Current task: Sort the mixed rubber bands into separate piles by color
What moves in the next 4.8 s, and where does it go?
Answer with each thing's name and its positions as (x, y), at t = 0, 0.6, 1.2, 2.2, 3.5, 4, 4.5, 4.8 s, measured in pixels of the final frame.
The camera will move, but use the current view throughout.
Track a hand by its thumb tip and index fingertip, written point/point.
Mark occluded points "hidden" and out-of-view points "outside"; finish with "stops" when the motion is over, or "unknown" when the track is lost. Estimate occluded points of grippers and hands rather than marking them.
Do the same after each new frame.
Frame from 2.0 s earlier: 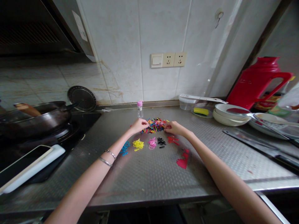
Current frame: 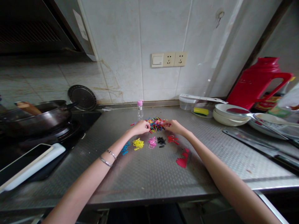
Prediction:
black rubber band: (149, 128) (161, 136) hidden hidden hidden hidden hidden hidden
pink rubber band: hidden hidden hidden hidden hidden (159, 128) (150, 134) (151, 134)
left hand: (150, 130)/(150, 132) (160, 137)/(161, 138) (156, 127)/(156, 129) (150, 124)/(150, 126) (139, 130)/(138, 130) (142, 132)/(142, 132) (140, 131)/(141, 132) (140, 132)/(140, 132)
right hand: (166, 127)/(162, 126) (167, 128)/(163, 127) (166, 128)/(162, 126) (163, 134)/(160, 132) (165, 128)/(163, 129) (161, 130)/(157, 131) (151, 134)/(151, 133) (152, 133)/(152, 133)

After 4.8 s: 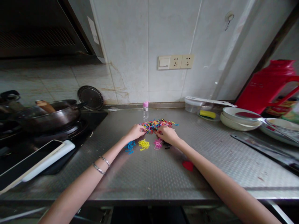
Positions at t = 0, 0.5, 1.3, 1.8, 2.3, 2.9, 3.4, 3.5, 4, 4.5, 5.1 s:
left hand: (146, 133)/(146, 132) (147, 133)/(146, 133) (146, 128)/(147, 130) (176, 138)/(175, 138) (172, 140)/(171, 138) (136, 125)/(136, 127) stops
right hand: (158, 134)/(158, 134) (167, 130)/(165, 131) (184, 137)/(182, 137) (186, 137)/(182, 137) (186, 137)/(182, 136) (174, 131)/(173, 130) (173, 130)/(171, 130) (173, 130)/(171, 130) (174, 130)/(172, 129) stops

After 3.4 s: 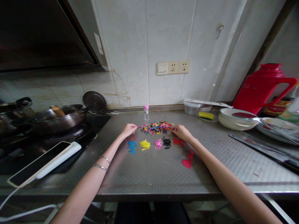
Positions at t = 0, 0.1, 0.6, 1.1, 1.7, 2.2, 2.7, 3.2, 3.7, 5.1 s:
left hand: (137, 128)/(138, 129) (137, 127)/(138, 129) (135, 126)/(136, 127) (135, 127)/(136, 128) (136, 127)/(137, 128) (139, 128)/(140, 129) (160, 132)/(162, 132) (176, 132)/(173, 131) (173, 129)/(173, 130) (142, 128)/(143, 129)
right hand: (172, 131)/(171, 130) (172, 130)/(170, 130) (173, 130)/(171, 130) (173, 131)/(171, 130) (174, 130)/(171, 130) (162, 138)/(158, 138) (175, 127)/(171, 126) (182, 127)/(179, 126) (183, 127)/(180, 127) (180, 129)/(177, 127)

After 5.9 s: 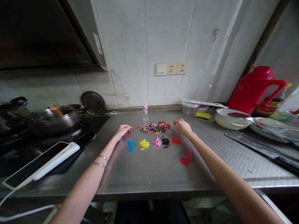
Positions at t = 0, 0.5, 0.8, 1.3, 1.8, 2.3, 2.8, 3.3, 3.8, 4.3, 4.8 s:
blue rubber band: (173, 124) (137, 135) (133, 145) hidden hidden hidden hidden hidden hidden hidden hidden
blue rubber band: hidden hidden hidden hidden hidden hidden (161, 126) (150, 131) (137, 141) (130, 145) hidden
left hand: (131, 128)/(132, 128) (131, 128)/(132, 129) (131, 128)/(132, 130) (131, 128)/(132, 129) (132, 128)/(132, 130) (132, 128)/(132, 130) (139, 125)/(139, 125) (152, 135)/(152, 134) (138, 141)/(138, 142) (130, 144)/(130, 144) (131, 134)/(132, 135)
right hand: (175, 125)/(174, 125) (140, 136)/(137, 135) (134, 144)/(131, 143) (163, 126)/(160, 125) (168, 131)/(165, 129) (167, 130)/(165, 130) (162, 127)/(162, 127) (153, 132)/(152, 132) (166, 127)/(163, 127) (174, 125)/(172, 123) (174, 124)/(171, 123)

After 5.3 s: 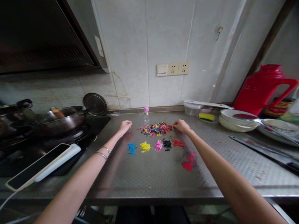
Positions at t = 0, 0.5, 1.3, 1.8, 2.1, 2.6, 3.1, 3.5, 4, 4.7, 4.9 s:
yellow rubber band: (173, 126) (174, 126) (147, 143) hidden hidden hidden hidden hidden hidden hidden hidden
red rubber band: (140, 129) (140, 129) (140, 129) (140, 129) (139, 129) (142, 126) (178, 141) hidden hidden hidden hidden
left hand: (132, 124)/(132, 124) (130, 122)/(130, 125) (131, 125)/(132, 126) (137, 129)/(137, 129) (137, 130)/(138, 130) (141, 126)/(141, 127) (177, 142)/(178, 142) (160, 132)/(161, 132) (137, 127)/(138, 128) stops
right hand: (174, 126)/(174, 126) (175, 125)/(175, 125) (149, 144)/(147, 145) (162, 131)/(160, 132) (170, 127)/(168, 128) (173, 128)/(172, 128) (176, 128)/(175, 129) (176, 130)/(173, 129) (172, 131)/(170, 130) (172, 129)/(171, 129) (172, 128)/(171, 128)

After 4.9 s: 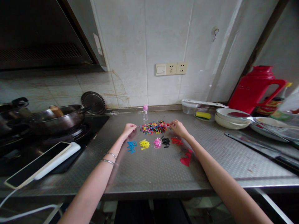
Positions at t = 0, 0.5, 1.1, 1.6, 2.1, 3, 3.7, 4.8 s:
red rubber band: hidden hidden hidden hidden (168, 123) (174, 136) hidden hidden
left hand: (136, 127)/(137, 128) (136, 127)/(137, 128) (136, 126)/(137, 127) (136, 126)/(137, 127) (136, 126)/(137, 127) (137, 126)/(137, 125) (139, 126)/(139, 127) (148, 128)/(148, 129)
right hand: (171, 126)/(170, 126) (171, 127)/(170, 127) (176, 135)/(173, 134) (175, 127)/(173, 127) (169, 123)/(168, 123) (177, 136)/(174, 137) (176, 132)/(175, 132) (175, 127)/(173, 127)

